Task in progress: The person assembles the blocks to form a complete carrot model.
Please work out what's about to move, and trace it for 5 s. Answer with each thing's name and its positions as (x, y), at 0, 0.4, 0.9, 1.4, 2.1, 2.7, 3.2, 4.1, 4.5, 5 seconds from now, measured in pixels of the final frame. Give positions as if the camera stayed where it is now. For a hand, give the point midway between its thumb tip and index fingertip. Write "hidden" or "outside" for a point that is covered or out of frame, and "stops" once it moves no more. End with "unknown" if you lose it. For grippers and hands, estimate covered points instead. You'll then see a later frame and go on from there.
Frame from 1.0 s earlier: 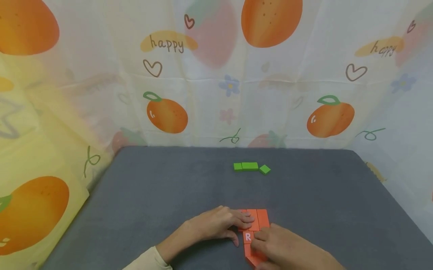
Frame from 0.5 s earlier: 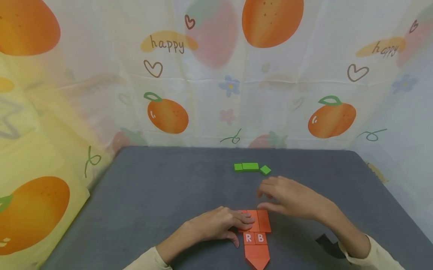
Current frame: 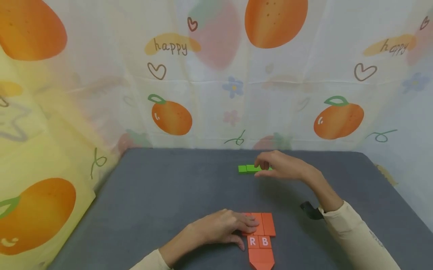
green rectangular block: (254, 169) (254, 169) (255, 171) (257, 173) (256, 200) (255, 208) stops
right hand: (251, 174) (254, 163) (251, 171) (256, 174) (255, 202) (251, 206) (249, 206) (248, 207) (247, 205) (262, 171)

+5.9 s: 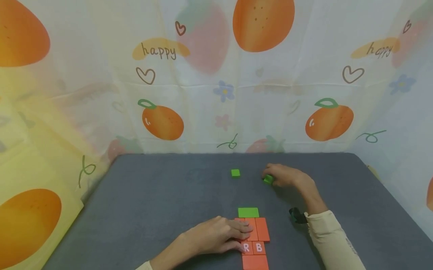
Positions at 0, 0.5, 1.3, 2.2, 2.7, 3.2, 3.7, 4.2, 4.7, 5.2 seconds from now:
small green square block: (268, 179) (270, 185) (261, 202) (260, 205) stops
right hand: (264, 181) (265, 186) (257, 204) (256, 207) (256, 207) (252, 197) (264, 228) (263, 234) stops

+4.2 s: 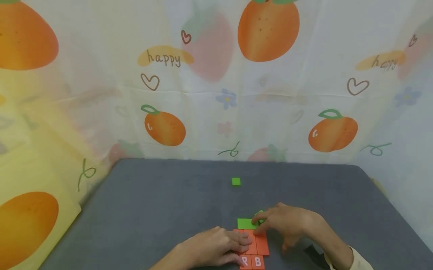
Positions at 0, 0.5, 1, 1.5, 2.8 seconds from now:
left hand: (243, 255) (244, 257) (236, 189) (230, 184) unknown

